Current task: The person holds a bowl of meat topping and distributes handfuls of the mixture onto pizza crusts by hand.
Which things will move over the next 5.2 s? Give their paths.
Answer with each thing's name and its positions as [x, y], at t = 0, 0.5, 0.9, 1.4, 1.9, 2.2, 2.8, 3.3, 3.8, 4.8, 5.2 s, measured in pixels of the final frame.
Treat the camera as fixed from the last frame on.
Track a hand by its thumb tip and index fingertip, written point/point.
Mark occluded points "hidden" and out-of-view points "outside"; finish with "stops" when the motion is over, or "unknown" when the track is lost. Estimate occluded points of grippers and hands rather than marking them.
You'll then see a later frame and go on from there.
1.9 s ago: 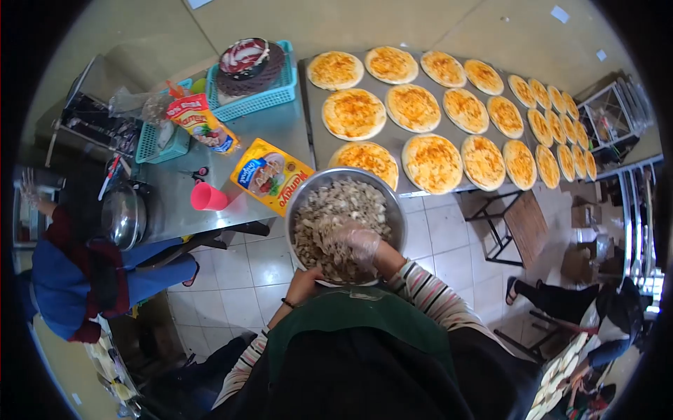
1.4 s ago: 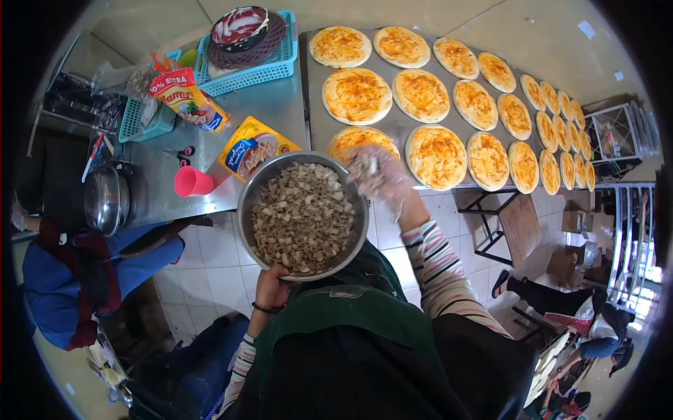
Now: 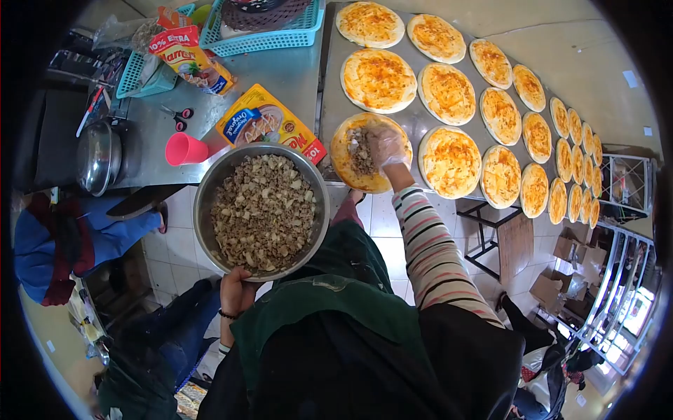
steel bowl of meat topping: [262, 212] [256, 217] [252, 218] [247, 216] [249, 215] [251, 214] [255, 216] [259, 216] [280, 208] [273, 199] [269, 196]
right hand: [370, 138]/[371, 133] [359, 166]/[359, 164] [352, 153]/[351, 150] [367, 128]/[368, 124] [361, 133]/[363, 132] [359, 125]/[360, 125] [359, 132]/[356, 131] [375, 175]/[373, 173] [302, 252]/[294, 242] [394, 136]/[395, 135] [378, 132]/[380, 131]

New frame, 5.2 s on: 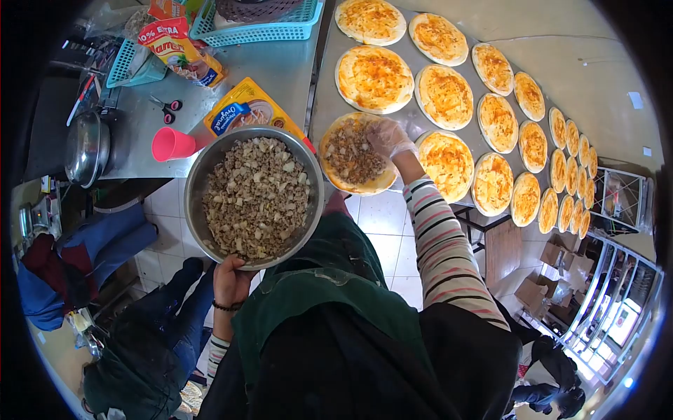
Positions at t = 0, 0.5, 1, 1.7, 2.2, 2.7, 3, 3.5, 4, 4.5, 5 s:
steel bowl of meat topping: [254, 197] [247, 200] [246, 203] [241, 214] [241, 209] [240, 208] [239, 208] [239, 210] [252, 209] [275, 210] [265, 212]
left hand: [240, 261]/[245, 242] [234, 263]/[239, 243] [229, 266]/[234, 246] [225, 276]/[231, 255] [227, 275]/[233, 253] unknown
right hand: [370, 134]/[372, 132] [378, 140]/[379, 141] [383, 172]/[380, 169] [393, 148]/[393, 146] [388, 127]/[387, 126] [370, 118]/[370, 117] [364, 125]/[361, 124] [360, 121]/[363, 121] [313, 193]/[306, 186] [276, 247]/[277, 242] [388, 138]/[385, 133]

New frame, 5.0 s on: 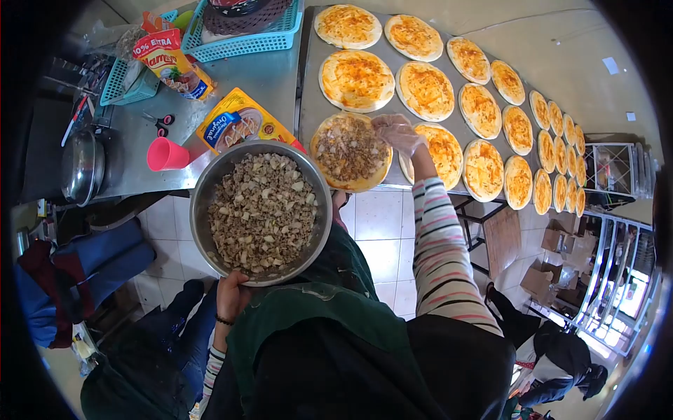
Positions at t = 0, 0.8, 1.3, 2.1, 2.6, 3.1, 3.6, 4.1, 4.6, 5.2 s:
steel bowl of meat topping: [261, 213] [254, 213] [252, 227] [244, 229] [245, 227] [248, 219] [249, 214] [250, 218] [261, 217] [362, 186]
left hand: [243, 276]/[248, 263] [239, 277]/[243, 256] [236, 290]/[241, 271] [230, 291]/[237, 273] [230, 289]/[236, 269] [231, 281]/[239, 264] [233, 279]/[239, 260] [235, 282]/[238, 279] [245, 277]/[251, 269] [341, 243]/[340, 227]
right hand: [375, 131]/[372, 128] [373, 167]/[366, 162] [363, 177]/[360, 174] [370, 167]/[369, 165] [390, 145]/[389, 143] [373, 163]/[371, 161] [375, 140]/[374, 138] [350, 147]/[352, 145] [311, 183]/[308, 174] [363, 225]/[354, 212]

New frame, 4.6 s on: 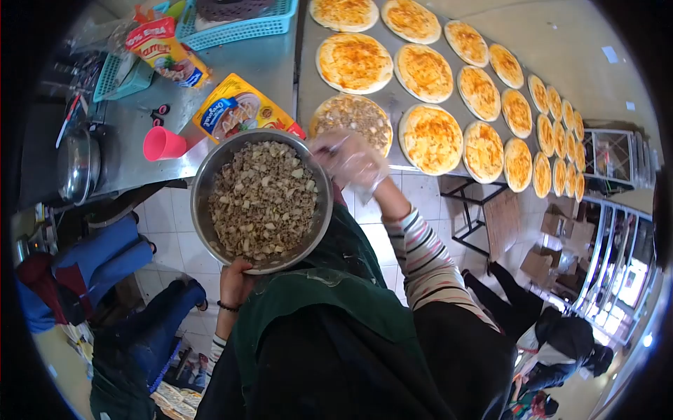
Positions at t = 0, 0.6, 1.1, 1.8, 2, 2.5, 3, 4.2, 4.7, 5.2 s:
steel bowl of meat topping: [262, 202] [364, 167] [408, 180] [361, 238] [364, 237] [369, 234] [371, 240] [368, 247] [364, 246] [363, 244]
handful of chopped meat topping: hidden [363, 197] [457, 149] [428, 131] [428, 136] [432, 136] [435, 136] [435, 140] [433, 141] [428, 141]
left hand: [247, 263]/[253, 255] [345, 224]/[342, 208] [408, 237]/[398, 221] [384, 291]/[370, 274] [387, 291]/[372, 273] [393, 289]/[377, 271] [395, 292]/[378, 275] stops
right hand: [313, 163]/[309, 155] [366, 206]/[357, 193] [456, 125]/[447, 129] [435, 135]/[432, 132] [441, 143]/[438, 141] [448, 124]/[448, 125] [447, 156]/[441, 154] [422, 140]/[420, 137] [418, 133]/[416, 131] [417, 119]/[416, 117]

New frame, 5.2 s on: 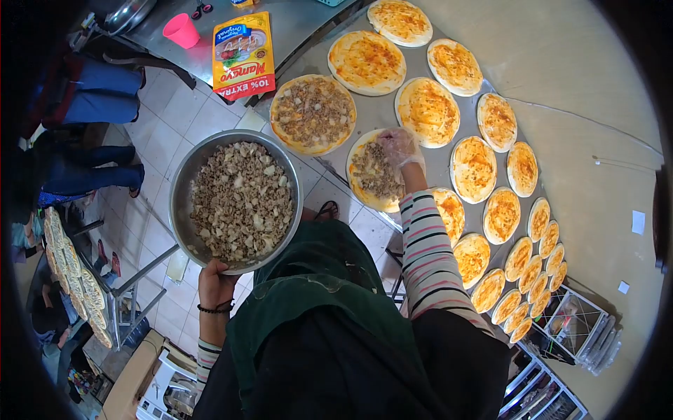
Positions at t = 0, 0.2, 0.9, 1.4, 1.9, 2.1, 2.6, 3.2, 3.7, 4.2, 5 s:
steel bowl of meat topping: [237, 202] [236, 202] [242, 205] [247, 207] [250, 211] [250, 212] [249, 208] [249, 202] [253, 200] [278, 206] [282, 203]
left hand: [224, 265]/[229, 245] [225, 266]/[229, 245] [228, 270]/[231, 246] [233, 272]/[236, 249] [235, 275]/[238, 251] [236, 278]/[237, 251] unknown
right hand: [384, 141]/[385, 139] [400, 144]/[400, 142] [405, 164]/[403, 160] [388, 195]/[387, 193] [375, 193]/[373, 191] [395, 187]/[393, 185] [405, 158]/[404, 157] [380, 150]/[379, 147] [387, 197]/[386, 194] [307, 250]/[300, 240] [411, 191]/[412, 191]

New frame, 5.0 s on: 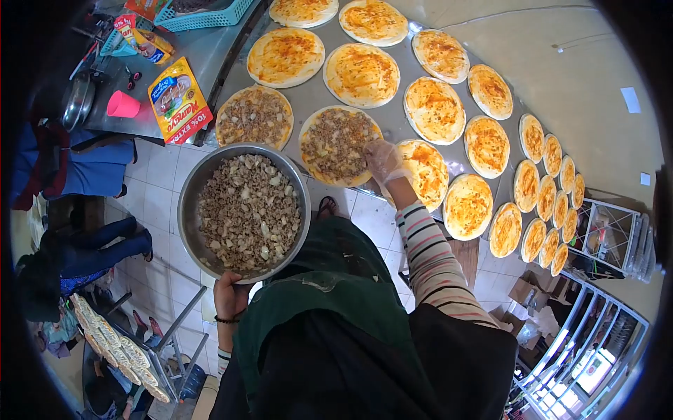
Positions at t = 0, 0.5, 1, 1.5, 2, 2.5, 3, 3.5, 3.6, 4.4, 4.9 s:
steel bowl of meat topping: [244, 213] [231, 210] [193, 143] [190, 99] [223, 67] [223, 69] [172, 96] [166, 103] stops
handful of chopped meat topping: hidden hidden hidden hidden hidden [207, 50] [280, 38] [274, 43] [279, 50] [275, 43] [271, 43]
left hand: [236, 277]/[240, 257] [227, 276]/[231, 255] [170, 203]/[180, 187] [156, 145]/[171, 136] [193, 109]/[202, 101] [192, 111]/[203, 103] [149, 140]/[160, 129] [150, 144]/[158, 134] stops
right hand: [368, 155]/[369, 155] [316, 118]/[315, 115] [315, 100]/[322, 94] [305, 92]/[308, 96] [200, 93]/[211, 75] [208, 47]/[209, 55] [288, 29]/[288, 33] [275, 62]/[273, 57] [295, 59]/[294, 54] [268, 65]/[267, 63] [265, 51]/[265, 48]

